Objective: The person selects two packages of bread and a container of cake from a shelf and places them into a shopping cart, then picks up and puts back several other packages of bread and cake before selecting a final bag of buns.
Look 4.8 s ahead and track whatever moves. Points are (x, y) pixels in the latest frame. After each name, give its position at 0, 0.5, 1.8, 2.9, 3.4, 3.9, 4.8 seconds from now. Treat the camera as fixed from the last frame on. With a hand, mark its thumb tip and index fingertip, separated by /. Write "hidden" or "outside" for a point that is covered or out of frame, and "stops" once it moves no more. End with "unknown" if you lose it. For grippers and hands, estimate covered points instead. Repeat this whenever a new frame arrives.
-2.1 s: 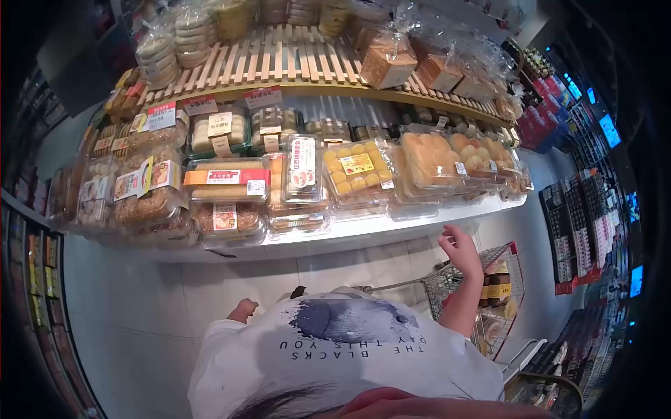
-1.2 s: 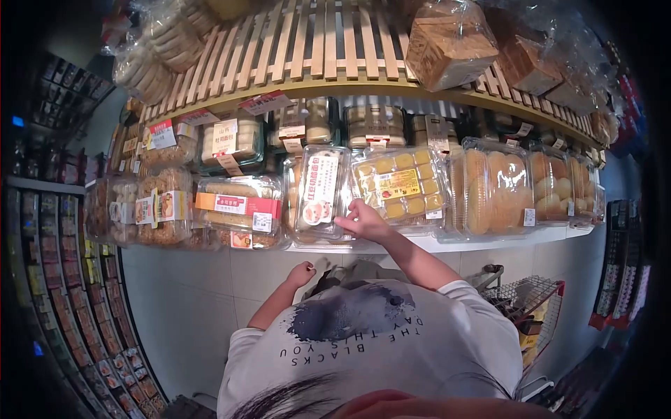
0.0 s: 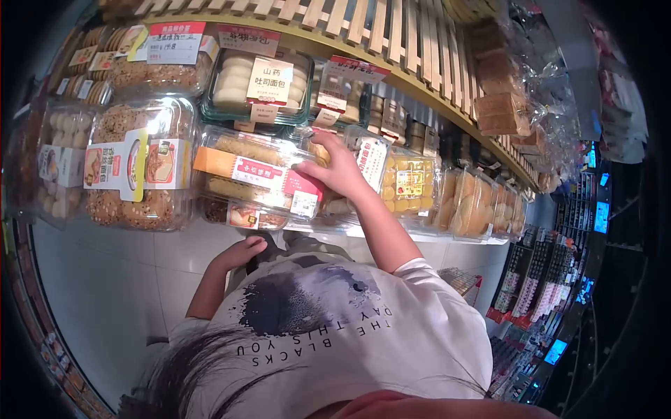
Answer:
clear cake box with red and orange label: (260, 173) (259, 181) (443, 212) (432, 186) stops
clear box of seeded bread with yellow handle: (246, 215) (246, 215) (246, 215) (246, 185) (245, 207) (248, 243) (250, 194)
left hand: (264, 243)/(264, 241) (235, 214)/(253, 204) (348, 234)/(359, 240) (243, 216)/(244, 211) (243, 248)/(242, 241) (246, 281)/(237, 265) (242, 229)/(243, 221)
right hand: (306, 168)/(322, 140) (285, 183)/(309, 176) (451, 236)/(448, 234) (455, 240)/(458, 236) (352, 264)/(352, 254) (279, 267)/(281, 252) (312, 252)/(310, 239)

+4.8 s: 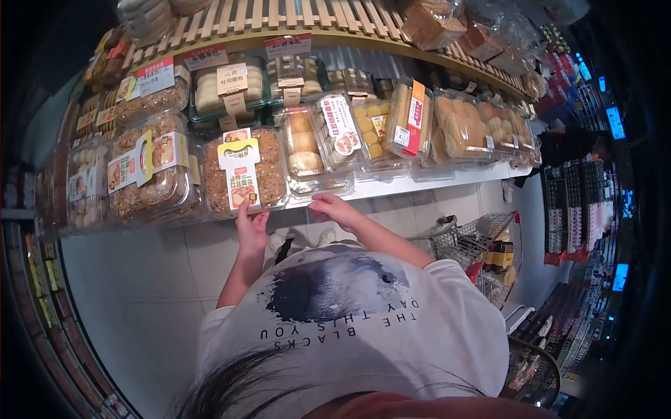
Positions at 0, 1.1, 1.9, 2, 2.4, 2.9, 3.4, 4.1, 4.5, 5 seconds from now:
green box of yam toast bread: (230, 86) (231, 88) (284, 125) (313, 127) (392, 132) (457, 188) (436, 204) (440, 198) (433, 184) (443, 202)
green box of yam toast bread: (297, 76) (297, 76) (297, 76) (297, 76) (297, 76) (293, 78) (297, 78) (278, 70) (258, 86) (254, 136)
left hand: (244, 201)/(247, 199) (227, 82)/(229, 102) (269, 142)/(271, 138) (294, 153)/(286, 143) (321, 128)/(311, 109) (270, 77)/(274, 98) (277, 79)/(276, 87) (259, 66)/(248, 82) (229, 86)/(222, 100) (212, 147)/(194, 151)
right hand: (312, 204)/(312, 199) (398, 204)/(393, 208) (390, 159)/(377, 142) (371, 156)/(366, 134) (431, 159)/(416, 142) (454, 195)/(432, 177) (461, 231)/(453, 215) (462, 227)/(457, 209) (461, 212)/(452, 194) (477, 230)/(467, 214)

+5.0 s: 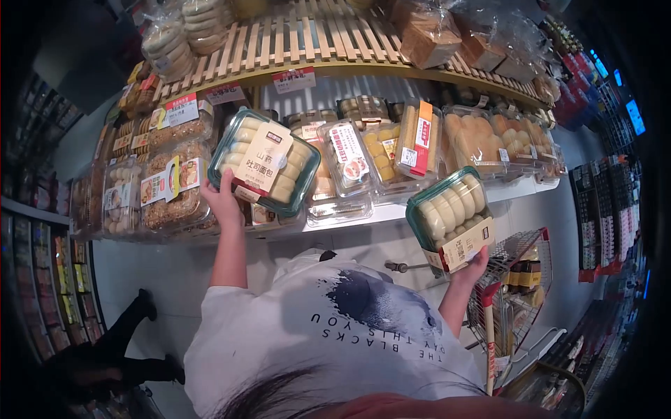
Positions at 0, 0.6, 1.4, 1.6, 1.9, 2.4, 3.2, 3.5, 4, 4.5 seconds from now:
green box of yam toast bread: (452, 220) (522, 329) (533, 371) (535, 354) (523, 371) (535, 373) (533, 324) (529, 325) (523, 330) (522, 330)
green box of yam toast bread: (264, 161) (417, 195) (548, 271) (538, 236) (538, 243) (526, 258) (508, 232) (502, 232) (518, 255) (531, 284)
left hand: (226, 170)/(214, 174) (399, 211)/(368, 174) (542, 268)/(568, 254) (550, 221)/(554, 198) (546, 228)/(543, 212) (539, 233)/(531, 237) (520, 218)/(509, 219) (514, 222)/(501, 218) (533, 247)/(524, 244) (547, 275)/(538, 272)
right hand: (486, 246)/(477, 230) (505, 354)/(543, 353) (526, 371)/(528, 354) (528, 383)/(529, 376) (525, 390)/(518, 399) (537, 379)/(534, 402) (538, 318)/(546, 329) (531, 320)/(537, 333) (526, 327)/(528, 340) (525, 327)/(527, 341)

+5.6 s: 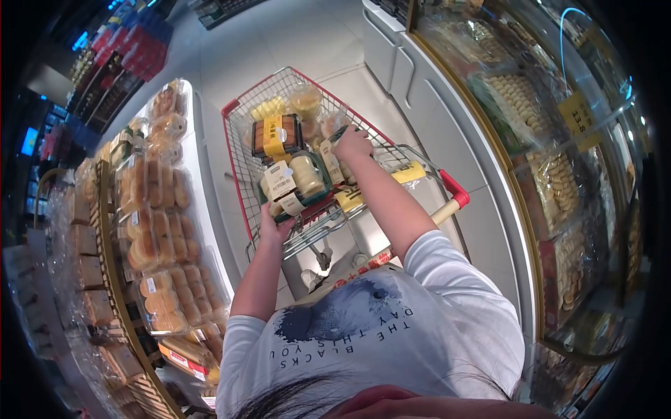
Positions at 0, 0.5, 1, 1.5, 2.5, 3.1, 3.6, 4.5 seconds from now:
green box of yam toast bread: (338, 157) (340, 160) (353, 152) (353, 152) (356, 153) (349, 140) (339, 121) (300, 85)
green box of yam toast bread: (294, 183) (294, 185) (291, 171) (287, 177) (295, 187) (293, 174) (288, 156) (256, 111)
wire shopping cart with red trim: (308, 157) (308, 157) (308, 157) (308, 157) (308, 157) (308, 141) (303, 129) (284, 103)
left hand: (268, 200)/(281, 205) (264, 202)/(275, 203) (258, 200)/(271, 193) (259, 197)/(266, 196) (291, 210)/(276, 204) (291, 200)/(276, 194) (288, 183)/(272, 176) (259, 126)/(251, 120)
right hand: (333, 150)/(358, 128) (335, 147)/(357, 129) (312, 136)/(328, 127) (315, 153)/(326, 142) (332, 196)/(330, 183) (347, 171)/(348, 168) (346, 142)/(348, 142) (303, 96)/(310, 94)

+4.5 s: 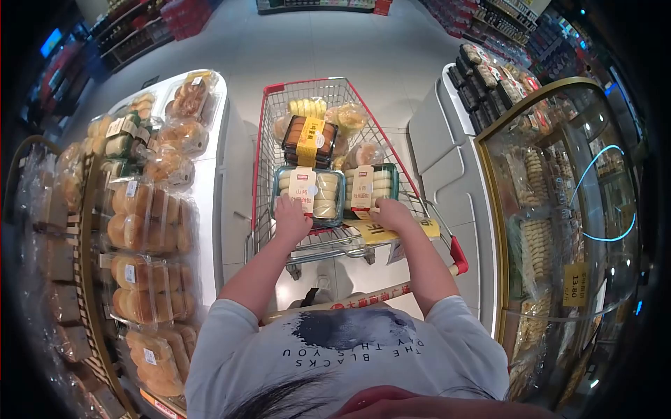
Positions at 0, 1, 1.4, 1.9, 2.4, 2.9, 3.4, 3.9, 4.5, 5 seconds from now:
green box of yam toast bread: (371, 188) (354, 105) (348, 83) (338, 66) (329, 51) (321, 34) (314, 21) (310, 19) (306, 11) (300, 8)
green box of yam toast bread: (308, 195) (302, 115) (301, 93) (294, 75) (289, 60) (286, 44) (284, 31) (281, 24) (281, 18) (277, 15)
wire shopping cart with red trim: (331, 166) (326, 78) (323, 57) (308, 43) (301, 30) (301, 15) (297, 5) (291, 3) outside outside
left hand: (306, 218)/(298, 203) (297, 131)/(292, 121) (297, 106)/(293, 97) (295, 88)/(289, 82) (288, 71)/(283, 65) (283, 53)/(279, 46) (281, 38)/(278, 32) (281, 30)/(277, 25) (280, 23)/(275, 20) (278, 19)/(273, 16)
right hand: (373, 214)/(379, 209) (350, 122)/(352, 122) (347, 94)/(346, 96) (340, 74)/(347, 73) (333, 53)/(336, 53) (321, 39)/(321, 40) (316, 23)/(317, 24) (316, 18)/(319, 19) (307, 12)/(310, 12) (302, 8)/(304, 9)

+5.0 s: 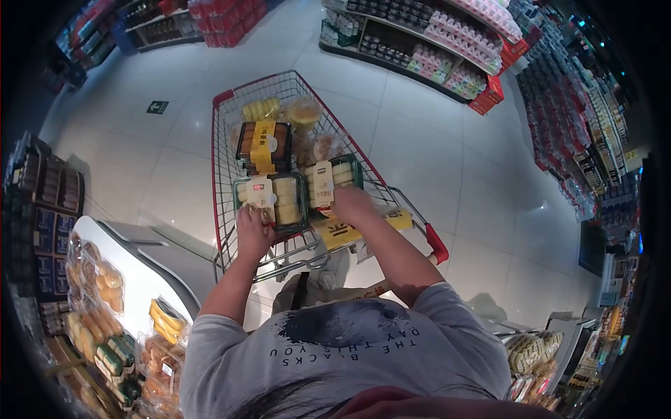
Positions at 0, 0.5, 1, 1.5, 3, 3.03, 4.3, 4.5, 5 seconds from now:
green box of yam toast bread: (332, 181) (307, 132) (285, 90) (255, 70) (175, 49) (173, 50) (131, 58) stops
green box of yam toast bread: (270, 201) (255, 164) (241, 128) (222, 114) (162, 92) (160, 93) (125, 94) stops
wire shopping cart with red trim: (295, 162) (271, 118) (251, 83) (225, 67) (155, 59) (153, 60) (113, 72) stops
left hand: (268, 228)/(257, 209) (251, 180)/(241, 163) (232, 131)/(222, 119) (210, 113)/(203, 107) (158, 82)/(152, 85) (157, 81)/(152, 83) (119, 80)/(117, 83) (109, 87)/(107, 90) (116, 90)/(110, 101)
right hand: (335, 202)/(341, 195) (315, 151)/(320, 145) (293, 102)/(296, 99) (259, 79)/(263, 79) (180, 50)/(182, 50) (179, 49)/(182, 49) (135, 53)/(137, 55) (131, 55)/(133, 57) (132, 49)/(132, 51)

